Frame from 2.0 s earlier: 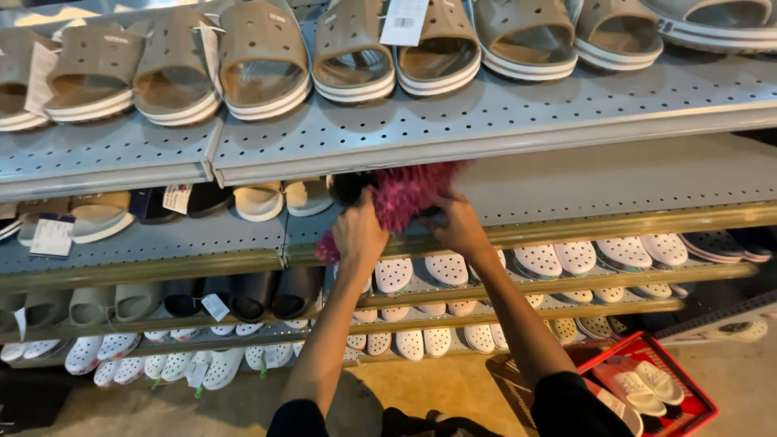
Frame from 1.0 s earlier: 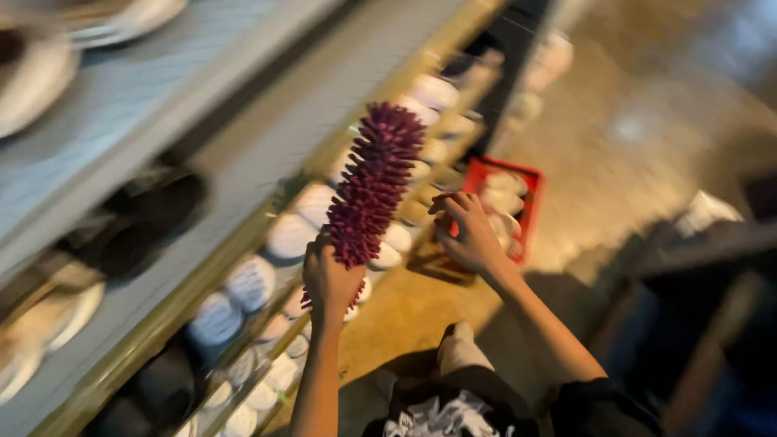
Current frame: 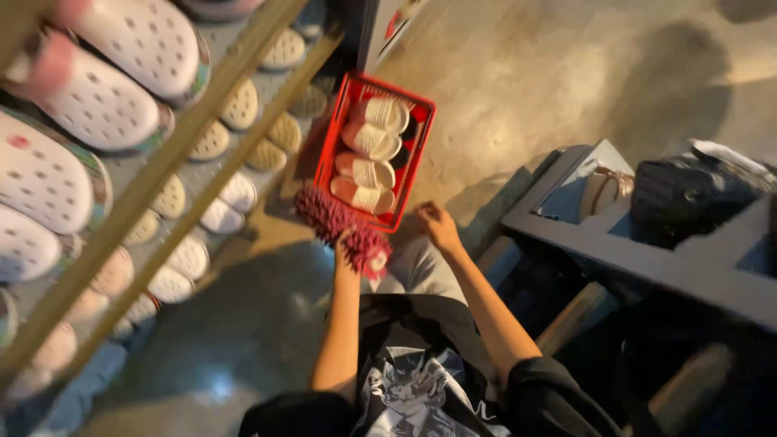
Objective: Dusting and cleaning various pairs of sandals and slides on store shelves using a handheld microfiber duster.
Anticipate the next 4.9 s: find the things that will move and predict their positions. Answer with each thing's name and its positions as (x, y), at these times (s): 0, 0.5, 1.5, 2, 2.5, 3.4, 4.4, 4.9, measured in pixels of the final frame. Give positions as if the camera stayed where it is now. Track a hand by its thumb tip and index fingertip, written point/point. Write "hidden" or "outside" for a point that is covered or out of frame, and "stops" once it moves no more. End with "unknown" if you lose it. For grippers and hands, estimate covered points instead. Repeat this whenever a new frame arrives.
maroon microfiber duster: (344, 229) (364, 179) (344, 213) (260, 301) (202, 379) (243, 288) (52, 208) outside
pair of cream Adidas slides: (376, 127) (376, 127) (386, 181) (331, 170) (309, 237) (277, 192) (278, 206) (264, 212)
left hand: (352, 241)/(361, 238) (380, 181)/(384, 172) (406, 224)/(380, 211) (302, 334)/(316, 285) (265, 419)/(282, 370) (345, 306)/(312, 294) (116, 303)/(66, 294) (72, 371)/(12, 371)
right hand: (420, 213)/(417, 209) (405, 144)/(400, 148) (423, 190)/(408, 203) (392, 184)/(367, 188) (384, 150)/(343, 155) (355, 52)/(305, 65) (370, 88)/(324, 91) (437, 183)/(385, 179)

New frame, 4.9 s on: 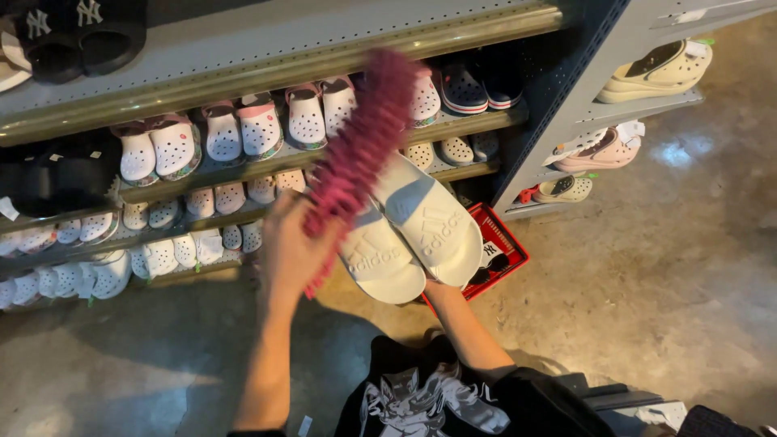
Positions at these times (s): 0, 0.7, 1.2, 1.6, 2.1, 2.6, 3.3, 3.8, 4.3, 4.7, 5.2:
maroon microfiber duster: (358, 158) (418, 332) (252, 241) (378, 237) (226, 237) (276, 217) (264, 248) (396, 224) (347, 214) (354, 217) (330, 317)
pair of cream Adidas slides: (407, 233) (410, 221) (407, 213) (414, 248) (349, 261) (362, 287) (381, 270) (362, 229) (388, 216) (386, 222) (379, 223)
left hand: (340, 222)/(324, 207) (361, 342)/(369, 315) (267, 298)/(263, 275) (356, 302)/(351, 241) (331, 288)/(336, 252) (304, 278)/(312, 248) (273, 272)/(285, 255) (392, 255)/(382, 245) (351, 243)/(340, 240) (359, 252)/(347, 248) (294, 276)/(299, 263)
right hand: (492, 290)/(467, 268) (474, 267)/(453, 243) (448, 227)/(434, 204) (417, 234)/(397, 225) (416, 233)/(384, 239) (421, 235)/(407, 244) (433, 254)/(430, 237) (418, 222)/(420, 201) (408, 220)/(412, 189) (399, 227)/(401, 191) (434, 229)/(438, 194)

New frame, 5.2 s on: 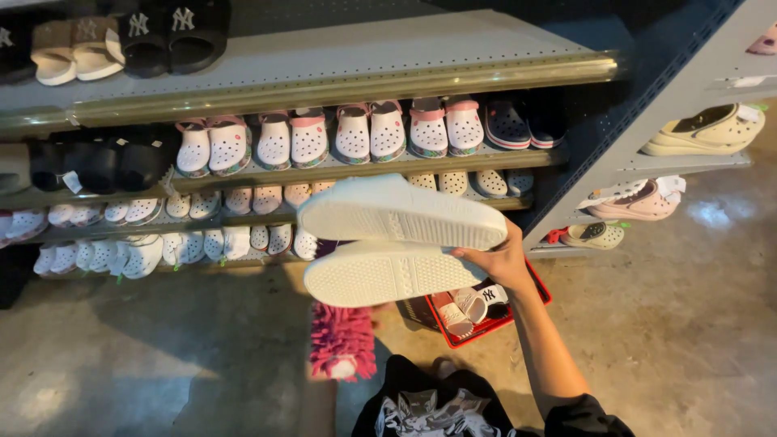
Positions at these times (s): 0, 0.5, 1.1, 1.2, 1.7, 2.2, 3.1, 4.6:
maroon microfiber duster: (341, 328) (359, 264) (272, 279) (268, 284) (250, 306) (177, 317) (175, 232) (198, 119)
pair of cream Adidas slides: (401, 240) (469, 288) (404, 277) (399, 273) (399, 255) (325, 248) (293, 213) (303, 89)
left hand: (312, 282)/(317, 270) (373, 317)/(372, 297) (352, 321)/(330, 287) (354, 321)/(325, 284) (356, 328)/(321, 300) (272, 334)/(244, 308) (234, 262)/(228, 237) (255, 139)/(233, 123)
right hand: (456, 252)/(463, 217) (551, 236)/(531, 228) (531, 280)/(518, 255) (524, 291)/(508, 269) (498, 301)/(470, 289) (398, 298)/(393, 279) (343, 266)/(352, 231) (332, 155)/(328, 155)

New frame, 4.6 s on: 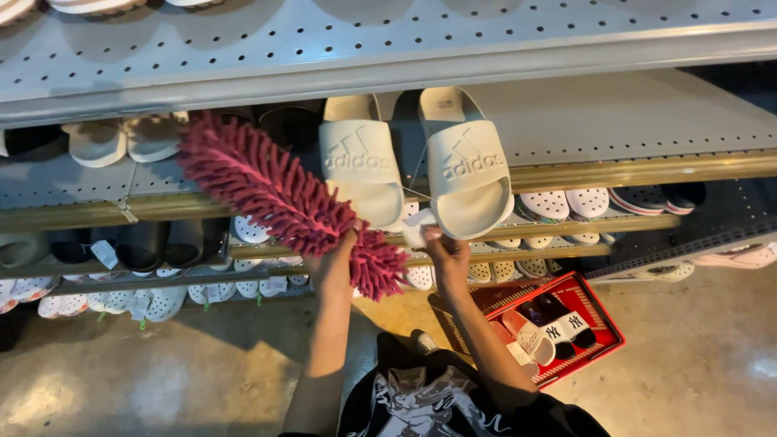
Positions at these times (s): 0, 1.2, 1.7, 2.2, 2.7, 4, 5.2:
maroon microfiber duster: (285, 200) (395, 234) (388, 139) (378, 127) (381, 160) (447, 361) (487, 345)
pair of cream Adidas slides: (415, 164) (376, 132) (341, 107) (399, 106) (584, 131) stops
left hand: (357, 226)/(325, 202) (359, 239)/(337, 203) (358, 168)/(347, 120) (365, 139)/(357, 100) (366, 198)/(344, 140) (452, 354)/(460, 359) (501, 373)/(480, 346)
right hand: (433, 233)/(427, 232) (481, 202)/(510, 171) (436, 173)/(431, 156) (427, 141)/(428, 108) (431, 192)/(442, 173) (500, 378)/(492, 371) (559, 354)/(544, 349)

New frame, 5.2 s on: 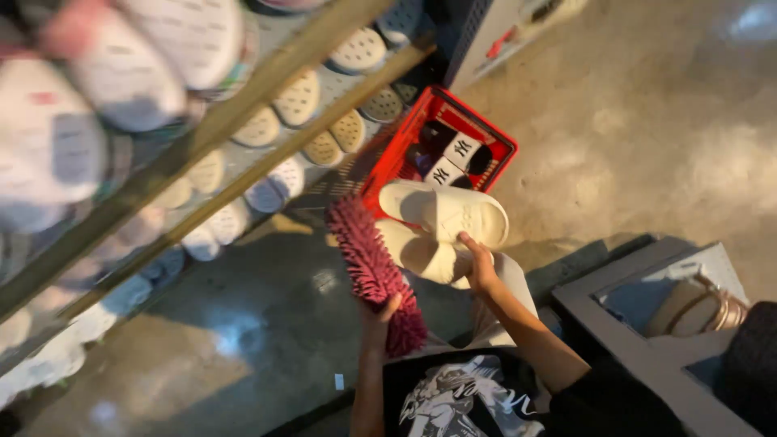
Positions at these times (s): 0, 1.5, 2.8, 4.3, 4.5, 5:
maroon microfiber duster: (375, 273) (323, 355) (453, 388) (361, 210) (459, 299) (367, 229)
pair of cream Adidas slides: (439, 233) (403, 233) hidden (488, 299) (493, 270) (442, 272)
left hand: (396, 296)/(372, 276) (321, 401)/(302, 372) (380, 411)/(412, 374) (345, 282)/(338, 260) (385, 364)/(390, 328) (372, 275)/(362, 250)
right hand: (466, 238)/(455, 236) (424, 238)/(412, 231) (406, 346)/(389, 322) (632, 316)/(585, 302) (629, 290)/(580, 279) (445, 179)/(410, 179)

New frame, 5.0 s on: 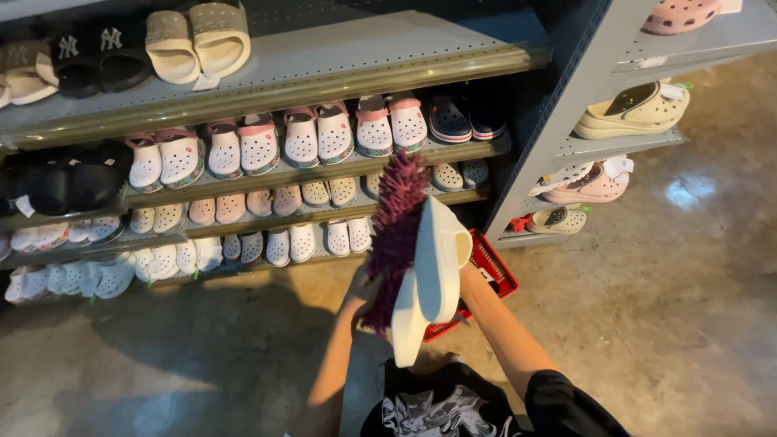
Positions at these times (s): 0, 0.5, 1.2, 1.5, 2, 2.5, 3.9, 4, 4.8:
maroon microfiber duster: (393, 243) (315, 301) (271, 319) (279, 317) (264, 314) (252, 300) (217, 111) (224, 91) (335, 80)
pair of cream Adidas slides: (430, 277) (379, 243) (338, 262) (331, 279) (328, 321) (340, 280) (319, 95) (320, 87) (286, 32)
left hand: (383, 274)/(384, 255) (354, 308)/(364, 297) (326, 324)/(337, 323) (331, 333)/(333, 330) (313, 340)/(305, 323) (296, 326)/(288, 310) (266, 141)/(255, 124) (272, 119)/(260, 103) (292, 116)/(274, 84)
right hand: (452, 217)/(433, 214) (425, 253)/(405, 243) (374, 300)/(366, 289) (355, 304)/(349, 295) (382, 359)/(373, 361) (379, 330)/(371, 308) (364, 136)/(353, 133) (371, 114)/(360, 121) (357, 106)/(349, 82)

